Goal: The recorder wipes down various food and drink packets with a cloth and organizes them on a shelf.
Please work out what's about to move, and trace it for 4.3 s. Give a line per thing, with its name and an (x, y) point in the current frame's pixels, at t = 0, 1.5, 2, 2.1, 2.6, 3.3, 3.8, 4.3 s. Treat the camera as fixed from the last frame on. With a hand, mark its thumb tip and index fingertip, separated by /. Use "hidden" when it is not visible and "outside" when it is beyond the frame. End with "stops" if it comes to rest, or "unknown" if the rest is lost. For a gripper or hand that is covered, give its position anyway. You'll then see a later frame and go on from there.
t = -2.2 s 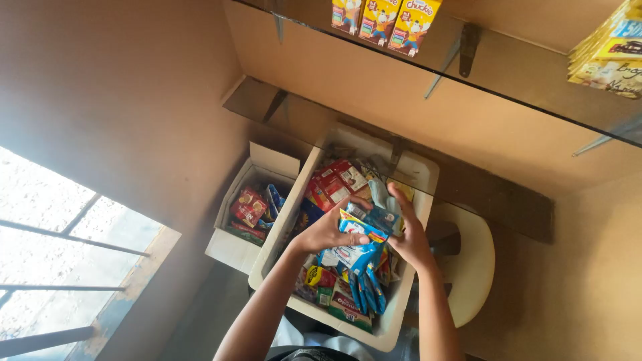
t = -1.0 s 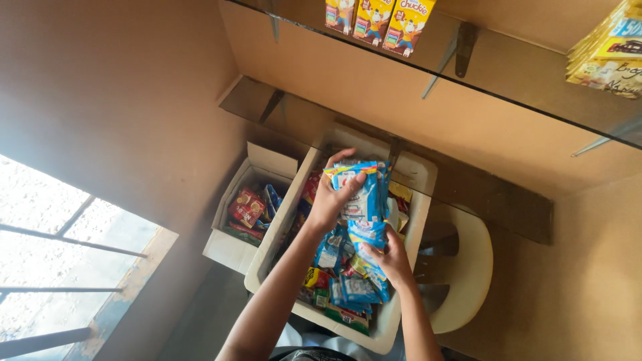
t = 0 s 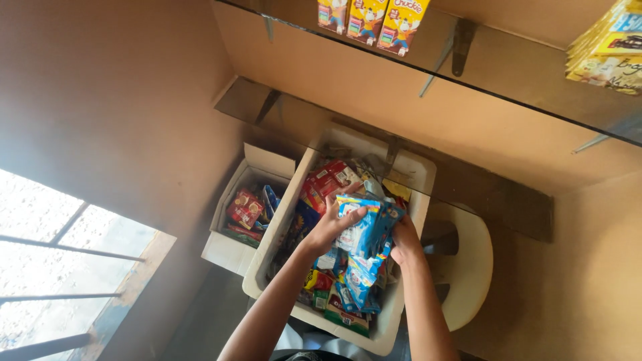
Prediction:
bunch of small blue milk sachets: (368, 229) (348, 216) (341, 222) (342, 217) (346, 226) (327, 219) (328, 219) (323, 221)
left hand: (362, 211)/(354, 185) (345, 213)/(349, 203) (321, 200)/(349, 209) (313, 192)/(341, 199) (316, 203)/(336, 208) (290, 188)/(318, 178) (286, 186)/(317, 179) (289, 198)/(315, 202)
right hand: (385, 214)/(381, 205) (367, 249)/(384, 195) (329, 249)/(369, 197) (335, 253)/(386, 193) (376, 226)/(376, 221) (365, 221)/(362, 195) (353, 235)/(347, 231) (358, 221)/(348, 213)

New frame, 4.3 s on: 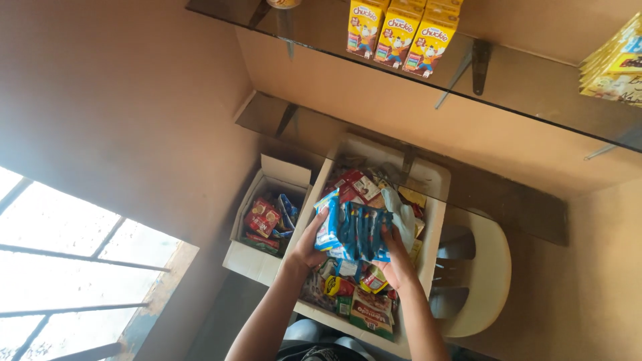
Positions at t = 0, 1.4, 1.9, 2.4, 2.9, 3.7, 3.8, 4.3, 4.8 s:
bunch of small blue milk sachets: (355, 229) (347, 245) (343, 240) (329, 241) (389, 191) (507, 93) (510, 94) (531, 96) (530, 97)
left hand: (324, 209)/(346, 211) (344, 245)/(328, 206) (344, 260)/(323, 211) (319, 231)/(334, 231) (384, 214)/(369, 145) (523, 111)/(492, 50) (523, 116)/(493, 49) (519, 154)/(495, 55) (522, 144)/(493, 48)
right hand: (389, 227)/(376, 220) (365, 243)/(376, 218) (368, 234)/(350, 224) (355, 224)/(354, 212) (434, 169)/(428, 142) (554, 59)/(549, 32) (564, 53)/(550, 33) (556, 114)/(586, 87) (507, 155)/(590, 82)

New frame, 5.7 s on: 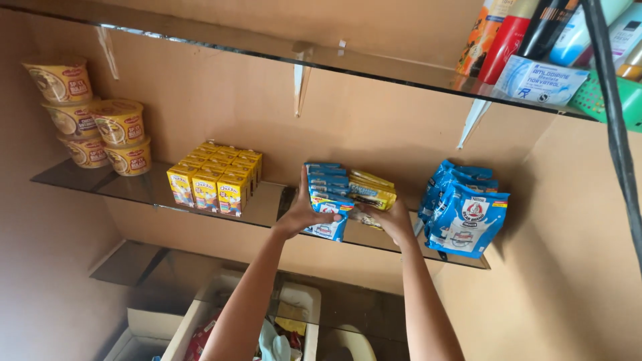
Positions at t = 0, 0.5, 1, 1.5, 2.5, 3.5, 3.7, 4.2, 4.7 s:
bunch of small blue milk sachets: (328, 200) (355, 205) (359, 203) (376, 223) hidden (398, 202) (398, 202) (398, 202) (398, 208)
stack of yellow Energen sachets: (372, 196) (419, 180) (403, 208) (409, 206) (396, 206) (342, 191) (343, 185) (336, 179) (336, 179)
left hand: (338, 219)/(298, 166) (371, 230)/(332, 172) (367, 227)/(341, 170) (390, 235)/(386, 192) (393, 229)/(387, 210) (348, 213)/(310, 167) (348, 208)/(313, 164) (383, 222)/(371, 191) (399, 229)/(359, 180)
right hand: (360, 208)/(366, 194) (407, 184)/(429, 172) (413, 219)/(420, 203) (409, 208)/(424, 198) (400, 212)/(424, 192) (378, 210)/(369, 203) (376, 213)/(368, 209) (404, 219)/(394, 222) (393, 240)/(427, 221)

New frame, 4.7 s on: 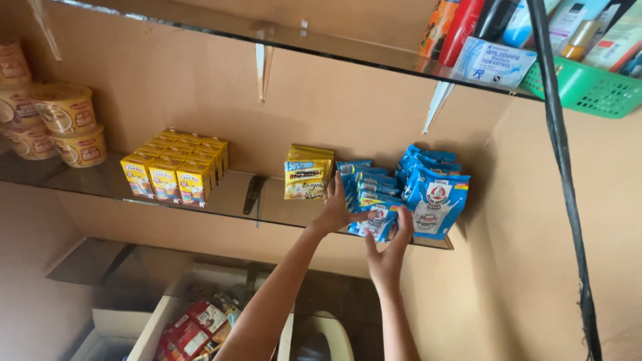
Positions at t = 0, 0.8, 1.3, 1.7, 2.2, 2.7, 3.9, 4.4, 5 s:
bunch of small blue milk sachets: (371, 199) (367, 193) (361, 190) (368, 195) (369, 188) (376, 194) (378, 187) stops
left hand: (374, 219)/(334, 172) (348, 177)/(335, 162) (329, 165)/(337, 162) (341, 170)/(343, 167) (378, 217)/(335, 163) (382, 208)/(348, 163) (400, 220)/(400, 199) (394, 209)/(400, 201) (401, 214)/(402, 196)
right hand: (366, 230)/(399, 211) (356, 219)/(393, 187) (385, 187)/(381, 180) (399, 187)/(383, 185) (402, 190)/(386, 189) (368, 233)/(383, 211) (397, 248)/(398, 216) (400, 219)/(455, 198) (396, 231)/(444, 201)

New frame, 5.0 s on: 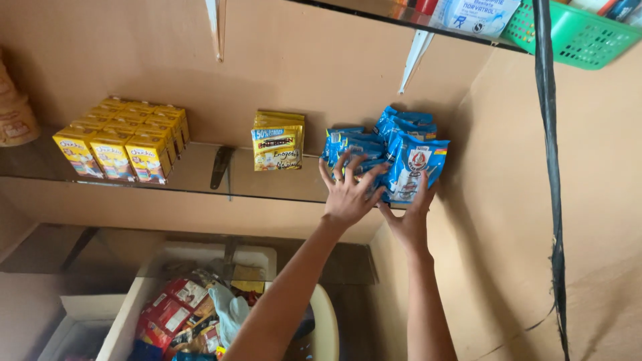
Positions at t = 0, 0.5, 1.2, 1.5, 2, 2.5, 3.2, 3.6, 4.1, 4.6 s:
large blue Bear Brand milk pouches: (414, 164) (417, 166) (419, 170) (415, 170) (413, 168) (407, 170) (403, 174) (408, 182) stops
left hand: (381, 186)/(382, 167) (378, 196)/(371, 164) (373, 192)/(374, 168) (372, 196)/(381, 174) (374, 195)/(380, 175) (372, 192)/(378, 171) (361, 183)/(364, 164) (357, 190)/(363, 164) (350, 184)/(319, 142) (319, 141)/(339, 145)
right hand: (377, 204)/(425, 170) (390, 202)/(427, 178) (380, 219)/(384, 183) (386, 214)/(388, 178) (390, 204)/(387, 171) (400, 210)/(413, 185) (385, 214)/(390, 195) (369, 218)/(369, 194) (353, 201)/(379, 177) (332, 192)/(383, 162)

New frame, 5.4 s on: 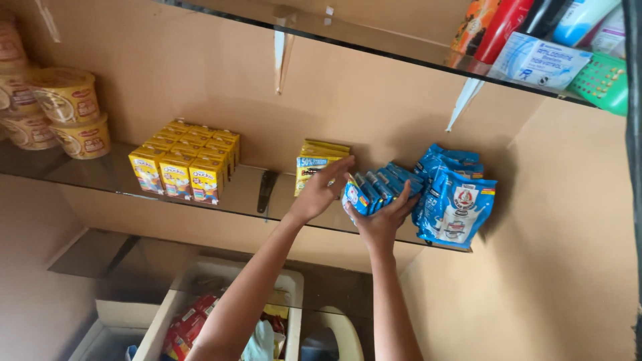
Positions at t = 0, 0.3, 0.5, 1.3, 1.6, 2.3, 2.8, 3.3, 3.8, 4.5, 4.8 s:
bunch of small blue milk sachets: (380, 190) (384, 188) (386, 190) (386, 189) (388, 186) (386, 186) (401, 186) stops
large blue Bear Brand milk pouches: (457, 205) (457, 205) (457, 205) (457, 205) (457, 205) (457, 205) (497, 214) (497, 207) (499, 208) (484, 201) hidden
left hand: (346, 179)/(346, 157) (337, 195)/(345, 164) (335, 202)/(350, 180) (358, 209)/(362, 175) (366, 216)/(367, 176) (387, 226)/(391, 212) (442, 237)/(435, 191) (443, 229)/(428, 195) (449, 239)/(441, 200) (321, 297)/(323, 274) (267, 355)/(266, 328)
right hand: (345, 204)/(411, 182) (345, 191)/(413, 183) (346, 188)/(414, 184) (376, 202)/(416, 186) (382, 206)/(420, 187) (421, 233)/(422, 211) (449, 235)/(473, 216) (461, 226)/(482, 206) (464, 236)/(502, 221) (337, 296)/(335, 275) (272, 343)/(266, 321)

